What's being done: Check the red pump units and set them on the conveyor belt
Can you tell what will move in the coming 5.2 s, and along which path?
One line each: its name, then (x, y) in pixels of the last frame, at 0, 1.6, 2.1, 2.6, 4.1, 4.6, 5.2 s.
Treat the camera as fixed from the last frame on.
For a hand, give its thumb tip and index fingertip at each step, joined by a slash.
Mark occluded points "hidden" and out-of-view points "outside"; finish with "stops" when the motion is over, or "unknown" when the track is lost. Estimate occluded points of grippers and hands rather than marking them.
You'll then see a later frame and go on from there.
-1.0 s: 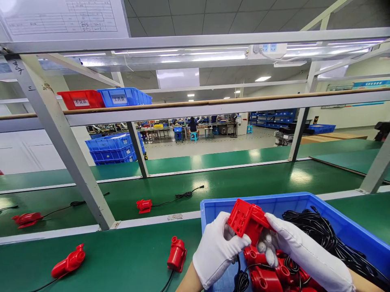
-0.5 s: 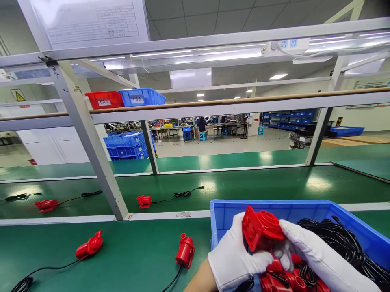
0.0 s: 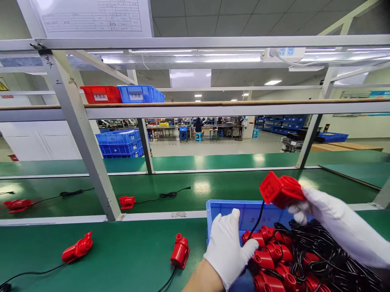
red pump with black cord: (280, 191) (167, 192) stops
red pump with black cord: (252, 240) (247, 238) (246, 223) (245, 239) (292, 164) (271, 176) (251, 195)
left hand: (255, 243)/(236, 212) (249, 236)/(247, 225) (244, 219)/(253, 211) (255, 227)/(262, 225) (259, 249)/(244, 210) (253, 256)/(251, 251) (253, 247)/(250, 232)
right hand: (305, 186)/(292, 206) (244, 233)/(247, 229) (247, 206)/(251, 211) (258, 253)/(254, 219) (308, 161)/(298, 172) (269, 175)/(272, 174) (250, 195)/(253, 195)

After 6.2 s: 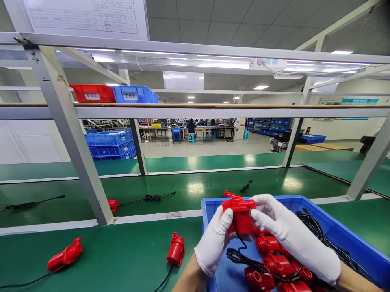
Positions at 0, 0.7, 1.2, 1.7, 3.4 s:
red pump with black cord: (241, 215) (231, 226) (247, 231) (254, 207) (206, 195)
left hand: (233, 211)/(241, 201) (212, 203)/(244, 215) (252, 253)/(234, 218) (238, 222)/(238, 206) (238, 244)/(238, 234)
right hand: (249, 211)/(248, 206) (249, 252)/(239, 237) (260, 250)/(246, 240) (275, 202)/(258, 222) (250, 183)/(251, 181)

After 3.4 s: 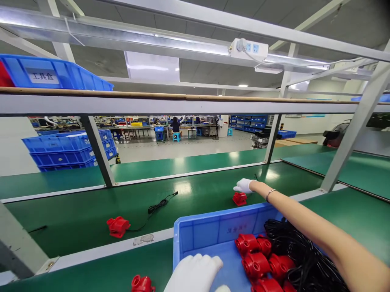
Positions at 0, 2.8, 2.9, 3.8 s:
red pump with black cord: hidden outside outside (262, 213)
left hand: (222, 289)/(222, 268) outside unknown
right hand: (235, 190)/(236, 186) outside outside (290, 213)/(277, 241)

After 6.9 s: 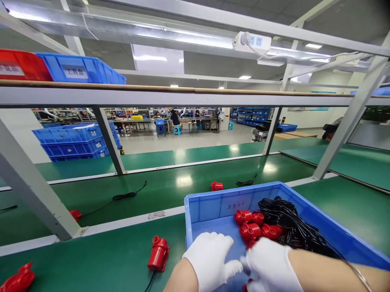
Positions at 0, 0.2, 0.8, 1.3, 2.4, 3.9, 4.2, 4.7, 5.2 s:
red pump with black cord: hidden hidden (229, 225) (226, 229) (231, 251) (244, 165) (171, 195) stops
left hand: (241, 268)/(232, 248) (241, 269)/(231, 249) (226, 218)/(231, 204) (205, 209)/(236, 208) (224, 256)/(216, 239) unknown
right hand: (252, 284)/(252, 271) outside (236, 210)/(235, 207) (232, 244)/(228, 213) (253, 275)/(234, 257) (241, 173)/(243, 171) (236, 176)/(238, 174) unknown

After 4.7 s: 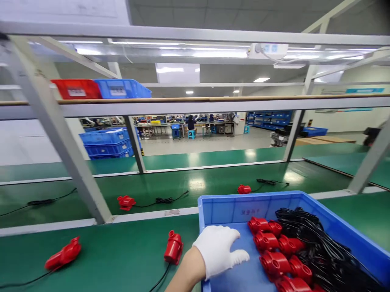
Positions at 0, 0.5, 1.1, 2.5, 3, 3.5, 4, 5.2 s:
red pump with black cord: hidden hidden (235, 227) (230, 226) (266, 184) (274, 135) (220, 200) (220, 200)
left hand: (250, 258)/(241, 240) (250, 247)/(240, 221) (218, 208)/(238, 206) (229, 241)/(223, 211) (243, 240)/(228, 202) (239, 244)/(237, 228) (241, 243)/(238, 229) (246, 243)/(239, 229)

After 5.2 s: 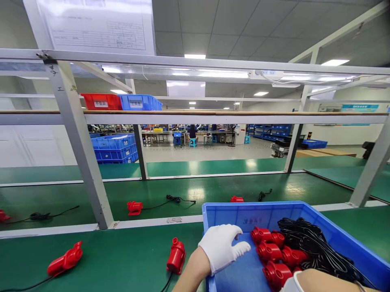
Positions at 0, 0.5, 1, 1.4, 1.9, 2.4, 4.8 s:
red pump with black cord: hidden hidden hidden (246, 232) (224, 217) (222, 230) (260, 170)
left hand: (251, 248)/(244, 236) (251, 248)/(244, 236) (252, 247)/(246, 231) (259, 255)/(233, 210) (209, 203)/(232, 210) (208, 205)/(236, 208) unknown

